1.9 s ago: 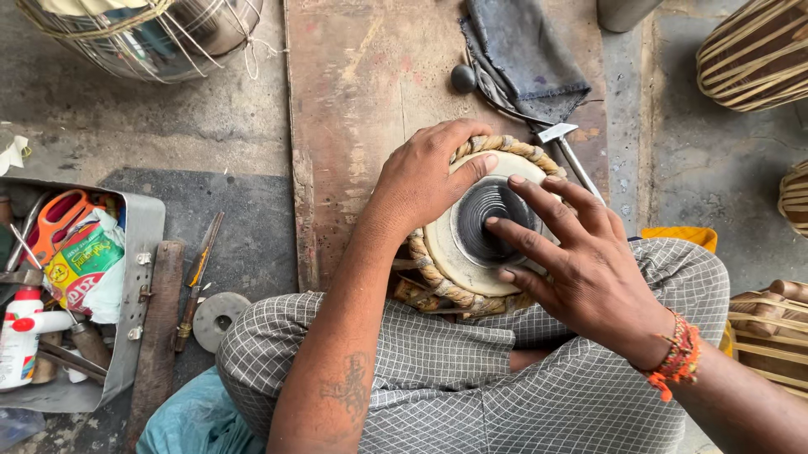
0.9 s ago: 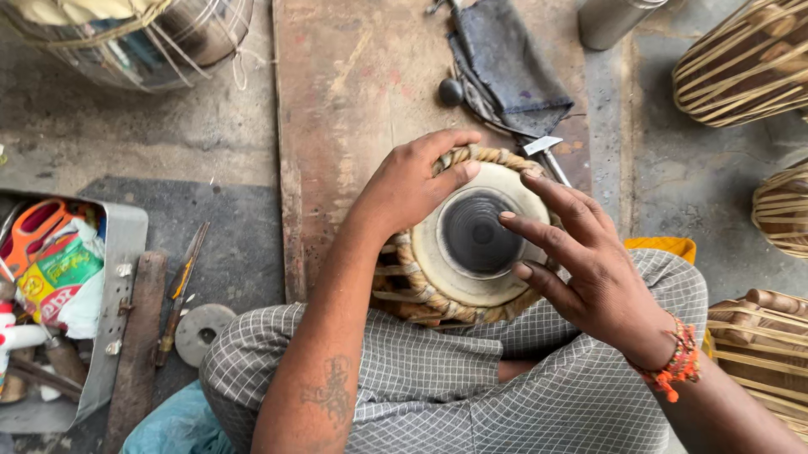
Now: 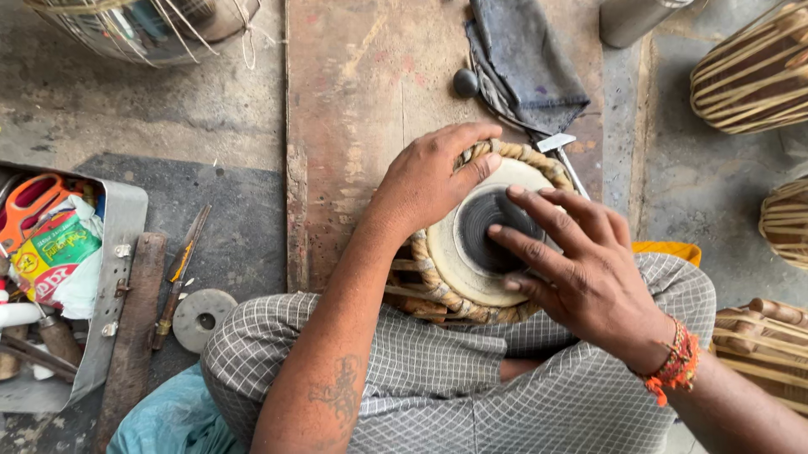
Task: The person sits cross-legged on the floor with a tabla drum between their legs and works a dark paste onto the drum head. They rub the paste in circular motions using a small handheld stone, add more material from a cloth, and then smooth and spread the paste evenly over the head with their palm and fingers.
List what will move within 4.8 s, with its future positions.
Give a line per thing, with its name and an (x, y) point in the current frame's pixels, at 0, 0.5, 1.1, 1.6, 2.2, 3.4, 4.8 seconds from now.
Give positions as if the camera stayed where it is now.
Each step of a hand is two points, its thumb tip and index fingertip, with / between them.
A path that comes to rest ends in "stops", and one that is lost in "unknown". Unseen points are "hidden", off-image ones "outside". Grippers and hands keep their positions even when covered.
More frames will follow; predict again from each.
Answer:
small tabla drum with braided rim: (492, 232) (493, 229) (480, 228) (470, 239) (473, 236) (474, 234) (485, 239)
left hand: (499, 158)/(495, 129) (487, 154)/(484, 136) (485, 156)/(478, 123) (472, 152)/(441, 129) (484, 160)/(475, 139) (481, 154)/(469, 142) (494, 176)/(488, 144)
right hand: (510, 286)/(495, 233) (498, 291)/(499, 237) (517, 261)/(528, 202) (530, 217)/(541, 168) (489, 292)/(477, 233) (474, 310)/(471, 258) (510, 302)/(498, 244)

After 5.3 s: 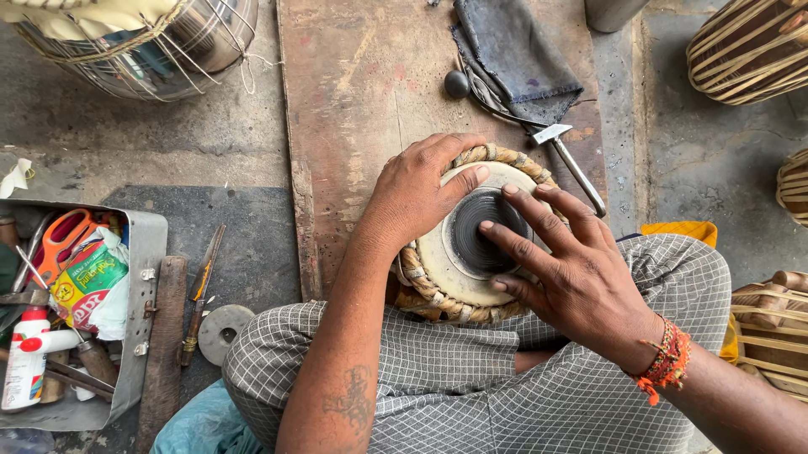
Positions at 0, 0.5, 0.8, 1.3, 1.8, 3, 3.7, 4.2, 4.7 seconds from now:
left hand: (486, 172)/(480, 140) (466, 163)/(453, 139) (463, 146)/(442, 115) (473, 154)/(470, 124) (471, 154)/(470, 126) (447, 139)/(424, 128) (473, 146)/(471, 131) (465, 141)/(449, 139) (470, 149)/(467, 124)
right hand: (502, 289)/(487, 230) (498, 269)/(496, 222) (541, 201)/(551, 140) (509, 287)/(495, 222) (509, 288)/(501, 225) (536, 230)/(553, 165) (503, 283)/(487, 226) (498, 270)/(493, 210) (521, 258)/(513, 199)

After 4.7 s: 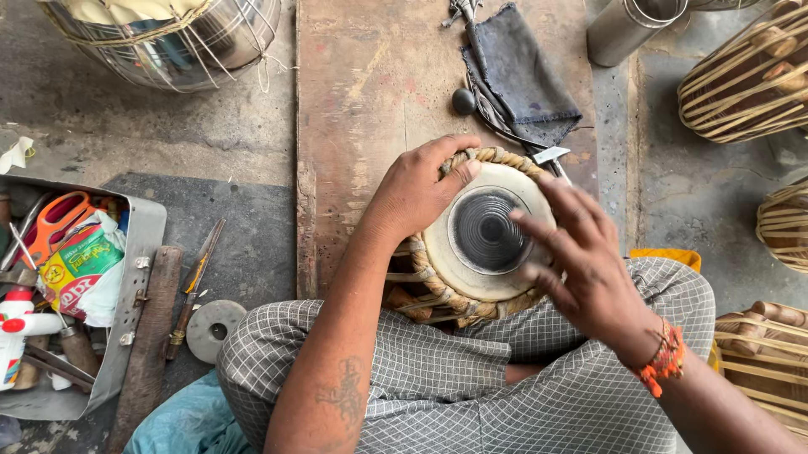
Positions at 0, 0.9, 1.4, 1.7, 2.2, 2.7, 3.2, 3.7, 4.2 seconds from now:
left hand: (477, 165)/(474, 141) (470, 166)/(463, 146) (479, 170)/(472, 143) (478, 168)/(473, 145) (472, 164)/(456, 149) (476, 163)/(469, 139) (477, 164)/(471, 143) (474, 168)/(458, 152) (490, 181)/(481, 151)
right hand: (520, 271)/(516, 214) (490, 284)/(493, 226) (514, 281)/(504, 228) (498, 288)/(486, 235) (502, 268)/(506, 219) (506, 289)/(501, 232) (492, 303)/(493, 238) (495, 283)/(504, 229) (513, 296)/(508, 238)

